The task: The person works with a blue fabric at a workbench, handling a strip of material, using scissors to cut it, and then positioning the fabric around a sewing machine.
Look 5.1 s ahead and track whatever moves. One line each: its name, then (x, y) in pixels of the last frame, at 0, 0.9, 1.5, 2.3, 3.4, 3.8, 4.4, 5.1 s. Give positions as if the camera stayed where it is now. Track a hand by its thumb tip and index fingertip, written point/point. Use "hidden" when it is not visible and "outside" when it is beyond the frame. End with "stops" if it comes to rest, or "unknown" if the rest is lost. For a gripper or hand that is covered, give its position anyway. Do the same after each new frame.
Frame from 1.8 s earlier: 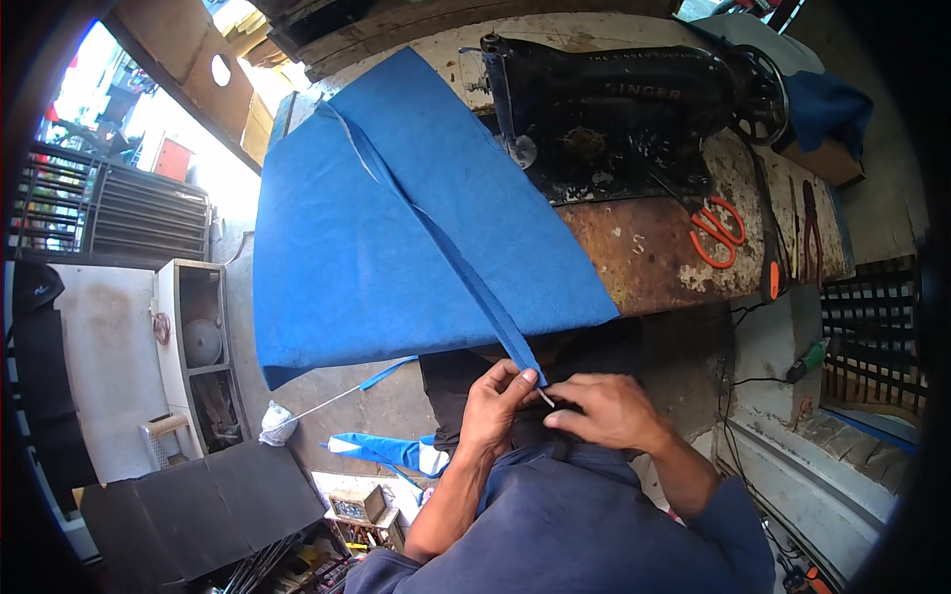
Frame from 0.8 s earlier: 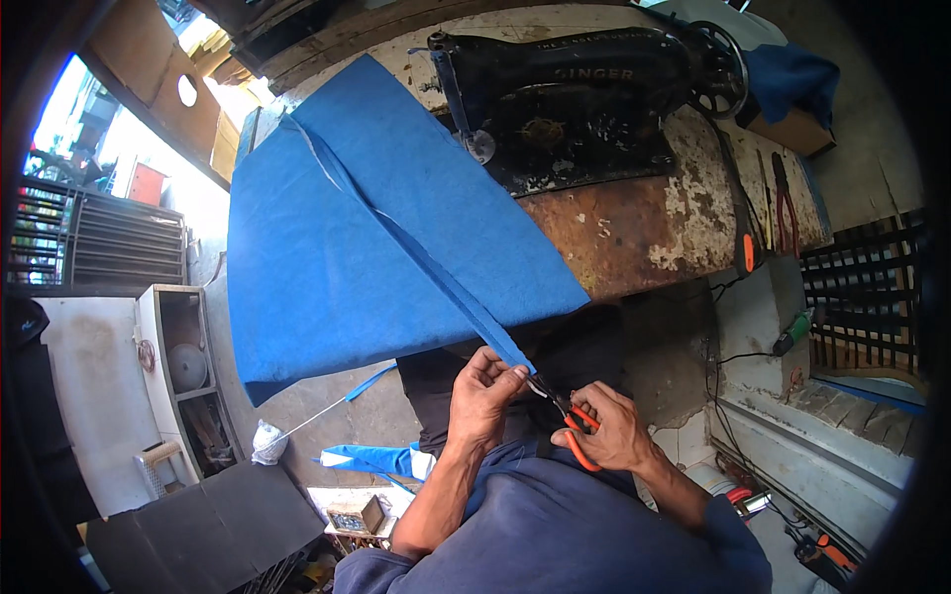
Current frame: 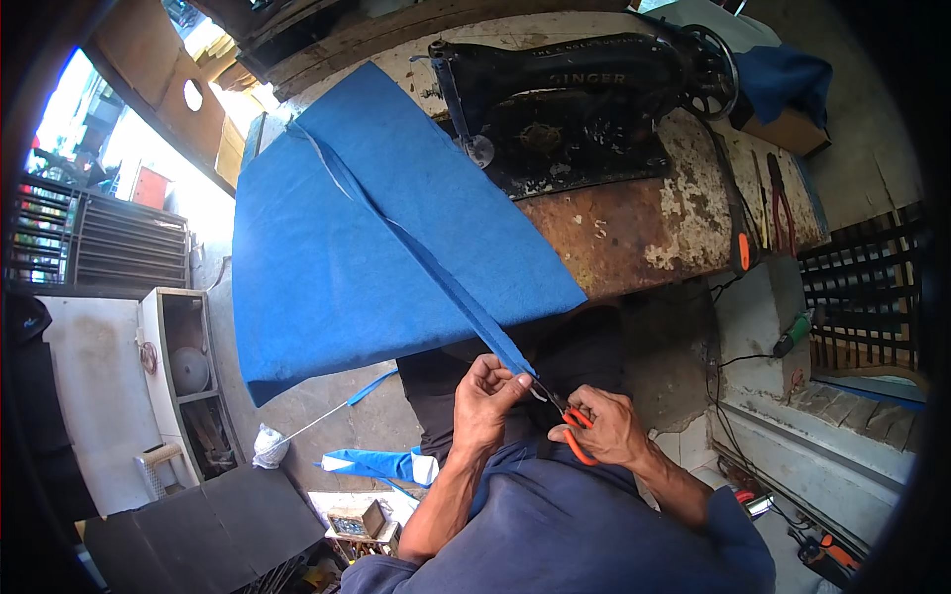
long blue fabric piping strip: (422, 258) (425, 261) (426, 262) (431, 269) (437, 276) (440, 279) (442, 284) (451, 292)
orange-handled scissors: (565, 411) (558, 413) (556, 412) (553, 412) (552, 415) stops
left hand: (528, 377)/(516, 367) (532, 391)/(521, 376) (518, 375)/(521, 374) (525, 390)/(525, 393) (516, 375)/(519, 381) (517, 380)/(520, 388) (516, 384)/(518, 391) (510, 374)/(513, 377)
right hand: (549, 439)/(576, 410) (543, 436)/(568, 411) (540, 435)/(565, 410) (537, 437)/(564, 412) (534, 438)/(560, 413) stops

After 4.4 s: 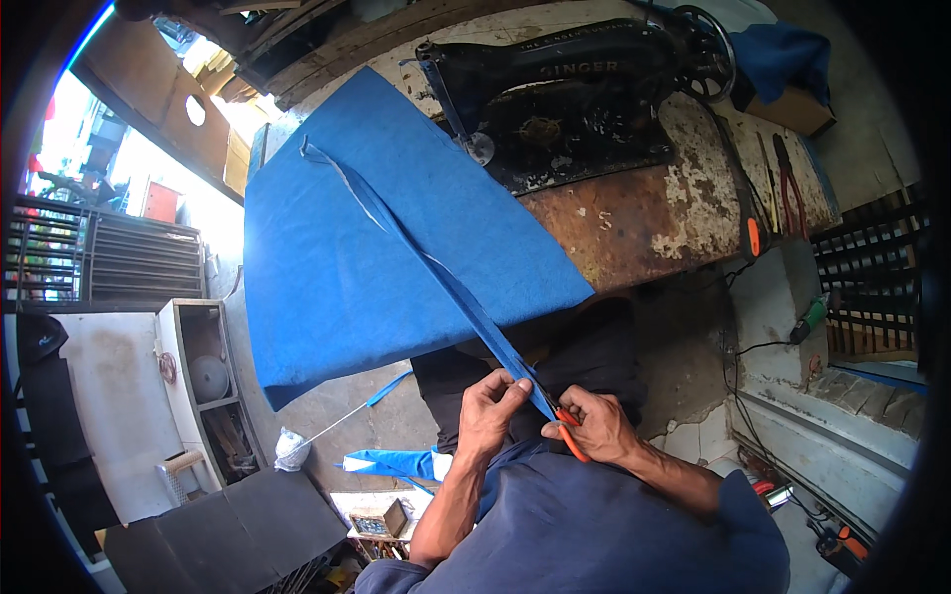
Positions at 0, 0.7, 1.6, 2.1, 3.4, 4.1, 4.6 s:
long blue fabric piping strip: (450, 284) (460, 291) (466, 301) (473, 308) (471, 321) (473, 328) (472, 338)
orange-handled scissors: (557, 410) (557, 410) (554, 409) (553, 407) (545, 408) (542, 409) (535, 413)
left hand: (527, 380)/(530, 387) (521, 371)/(525, 374) (525, 384)/(527, 389) (505, 355)/(508, 357) (516, 380)/(519, 385) (493, 363)/(497, 363) (502, 378)/(506, 381)
right hand: (540, 434)/(566, 410) (542, 431)/(569, 410) (537, 430)/(560, 410) (536, 428)/(562, 410) (529, 428)/(553, 409) (525, 432)/(549, 410) (520, 434)/(543, 411)

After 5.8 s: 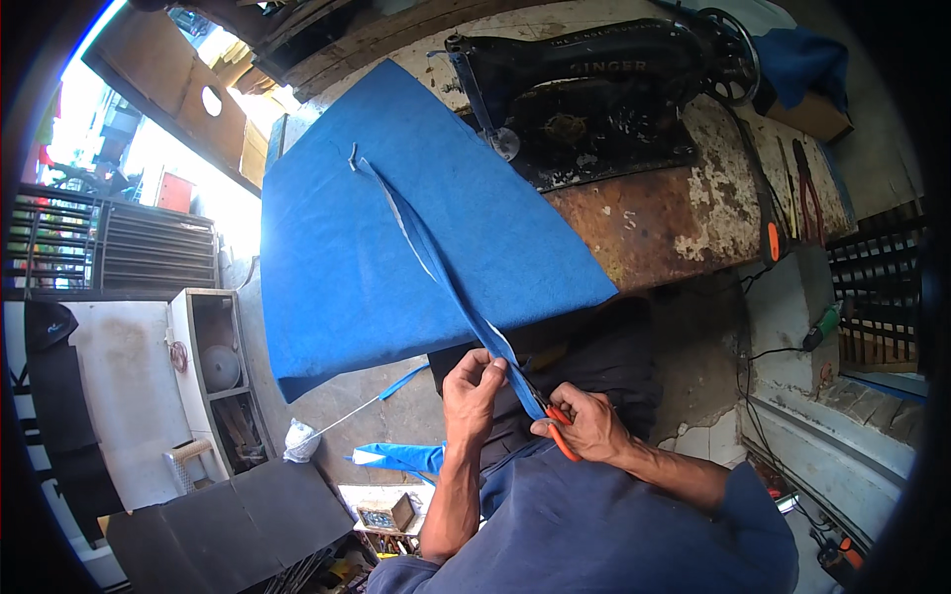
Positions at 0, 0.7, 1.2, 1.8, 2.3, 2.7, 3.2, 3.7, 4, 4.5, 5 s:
long blue fabric piping strip: (492, 340) (491, 343) (488, 346) (490, 355) (489, 361) (495, 367) (501, 373) (507, 374) (508, 380) (513, 386) (514, 395)
left hand: (502, 361)/(503, 362) (511, 372)/(514, 371) (513, 378)/(515, 379) (513, 384)/(514, 380) (480, 358)/(486, 359) (486, 365)/(490, 364) (490, 369)/(491, 365) (495, 367)/(497, 363) (493, 369)/(495, 363) (500, 375)/(502, 370) (502, 382)/(506, 379)

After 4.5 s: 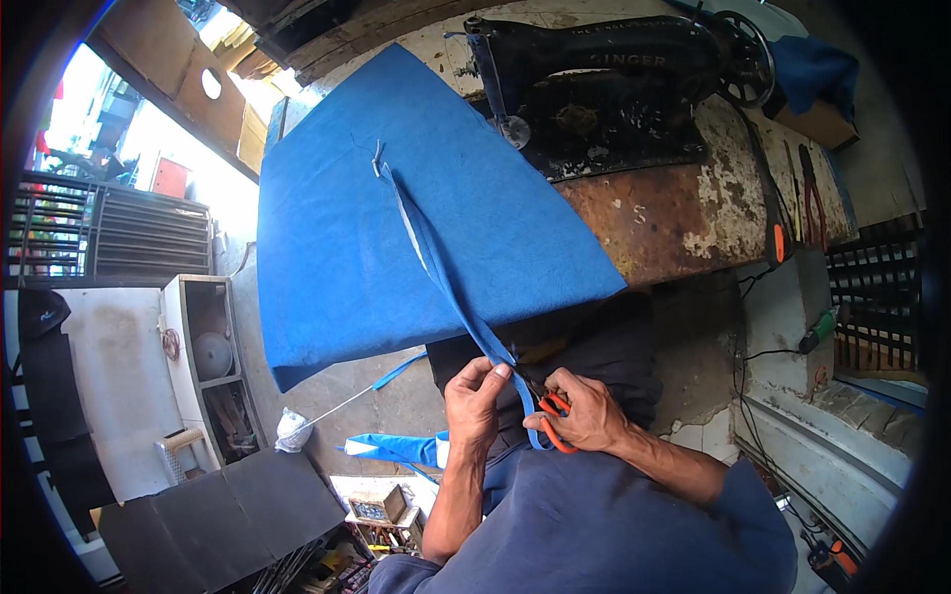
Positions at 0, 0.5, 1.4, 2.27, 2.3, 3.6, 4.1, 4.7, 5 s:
left hand: (502, 367)/(504, 362) (505, 375)/(508, 371) (475, 343)/(474, 336) (494, 361)/(482, 346) (493, 361)/(481, 345) (508, 374)/(498, 357) (493, 358)/(494, 359) (502, 366)/(506, 364) (506, 372)/(509, 369)

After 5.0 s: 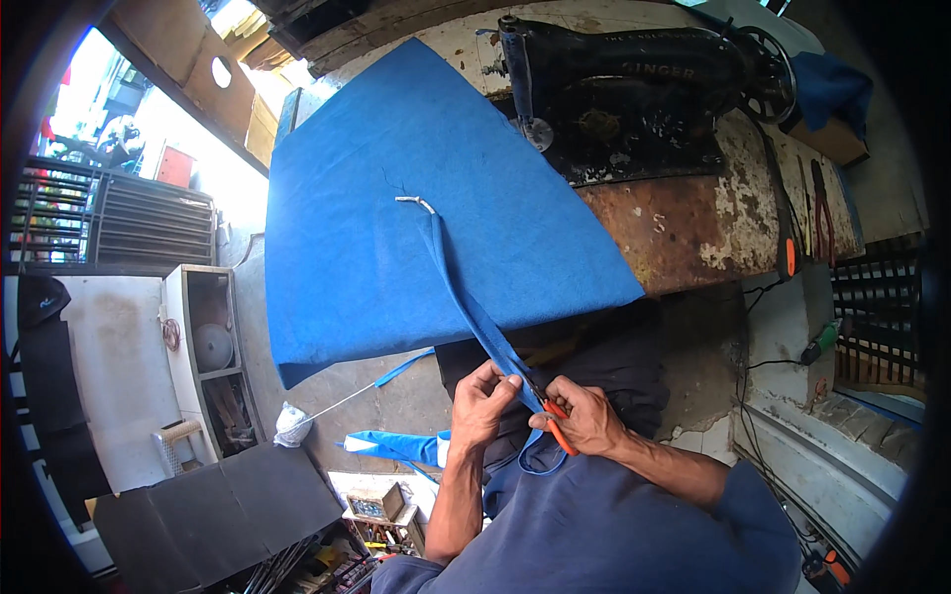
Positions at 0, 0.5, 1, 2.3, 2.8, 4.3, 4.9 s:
long blue fabric piping strip: (529, 395) (523, 396) (525, 388) (518, 381) (519, 383) (514, 375) (510, 370)
left hand: (519, 375)/(522, 372) (504, 366)/(507, 366) (507, 362)/(511, 364) (493, 344)/(495, 346) (503, 353)/(508, 358) (499, 350)/(504, 348) (506, 360)/(508, 359)
right hand: (528, 425)/(554, 402) (528, 426)/(554, 406) (526, 422)/(553, 402) (519, 415)/(544, 400) (519, 413)/(545, 402) (514, 415)/(542, 395) (511, 409)/(538, 393)

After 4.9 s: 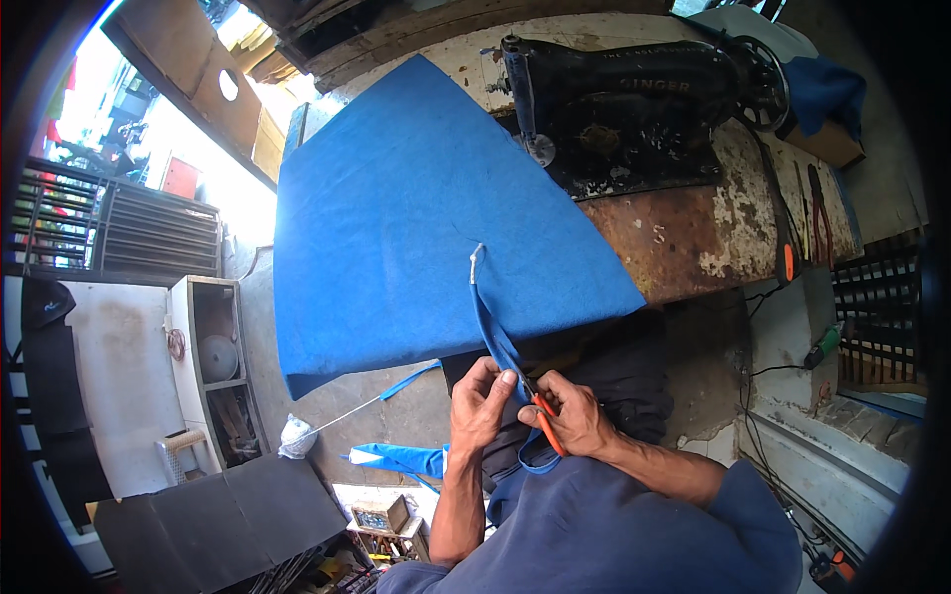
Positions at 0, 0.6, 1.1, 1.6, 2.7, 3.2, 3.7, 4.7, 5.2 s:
long blue fabric piping strip: (516, 380) (512, 374) (507, 373) (491, 368) (494, 360) (492, 362) (492, 367) (499, 370) (513, 398)
orange-handled scissors: (538, 402) (536, 402) (533, 402) (526, 407) (527, 402) (528, 396) (523, 399) (526, 390) (545, 374)
left hand: (511, 370)/(513, 370) (494, 350)/(499, 348) (497, 359)/(504, 358) (479, 353)/(484, 353) (484, 361)/(488, 358) (490, 365)/(494, 363) (476, 353)/(479, 353) (490, 363)/(494, 365) (494, 356)/(496, 360)
right hand: (517, 418)/(543, 403) (513, 421)/(543, 401) (510, 421)/(538, 401) (505, 428)/(536, 398) (508, 422)/(536, 388) (505, 423)/(534, 389) (501, 422)/(532, 388) (504, 414)/(530, 385) (527, 399)/(548, 373)

